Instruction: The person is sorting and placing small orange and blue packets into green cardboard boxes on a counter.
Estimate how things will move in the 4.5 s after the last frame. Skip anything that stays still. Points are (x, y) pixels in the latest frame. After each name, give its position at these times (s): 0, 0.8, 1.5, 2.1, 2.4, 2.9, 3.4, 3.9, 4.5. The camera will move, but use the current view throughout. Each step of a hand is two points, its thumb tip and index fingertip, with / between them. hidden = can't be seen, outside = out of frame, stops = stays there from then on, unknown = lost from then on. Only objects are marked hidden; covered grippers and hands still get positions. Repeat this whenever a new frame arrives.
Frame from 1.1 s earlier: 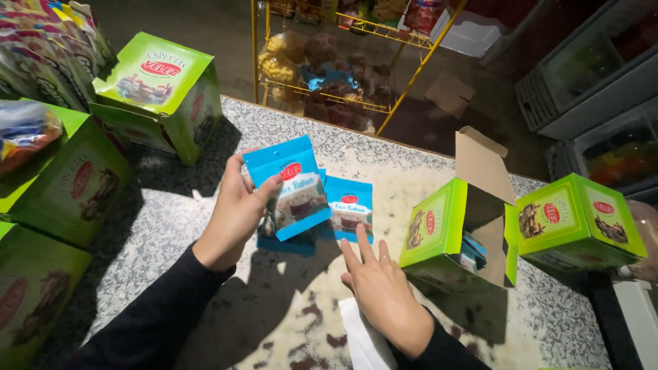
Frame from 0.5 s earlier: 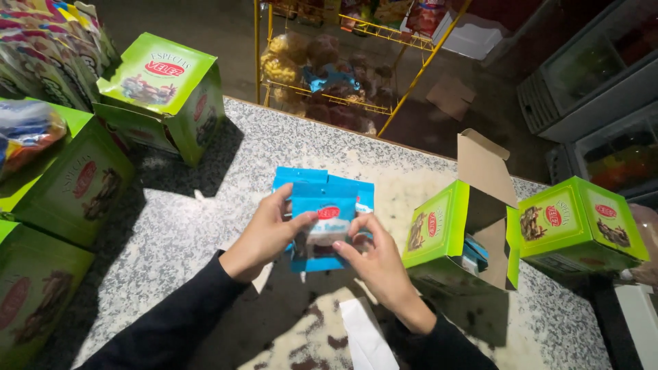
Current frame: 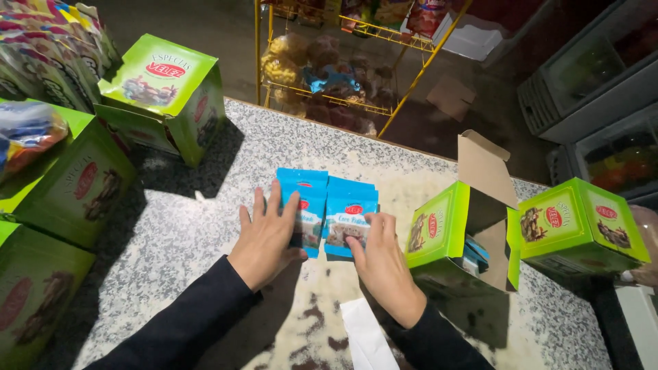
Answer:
bunch of blue coconut packets: hidden hidden hidden hidden (482, 222) (524, 212) (365, 240) (346, 214) (305, 227)
left hand: (304, 255)/(296, 193) (313, 237)/(293, 186) (327, 224)/(320, 211) (326, 227)/(322, 215) (329, 227)/(323, 216) (358, 260)/(363, 256) (345, 219)/(368, 241) (327, 214)/(319, 227) (299, 227)/(291, 193)
right hand: (348, 239)/(364, 221) (349, 249)/(360, 207) (453, 265)/(442, 230) (467, 243)/(453, 227) (485, 213)/(493, 215) (593, 201)/(600, 208) (355, 282)/(350, 263) (369, 235)/(374, 223) (446, 220)/(449, 207)

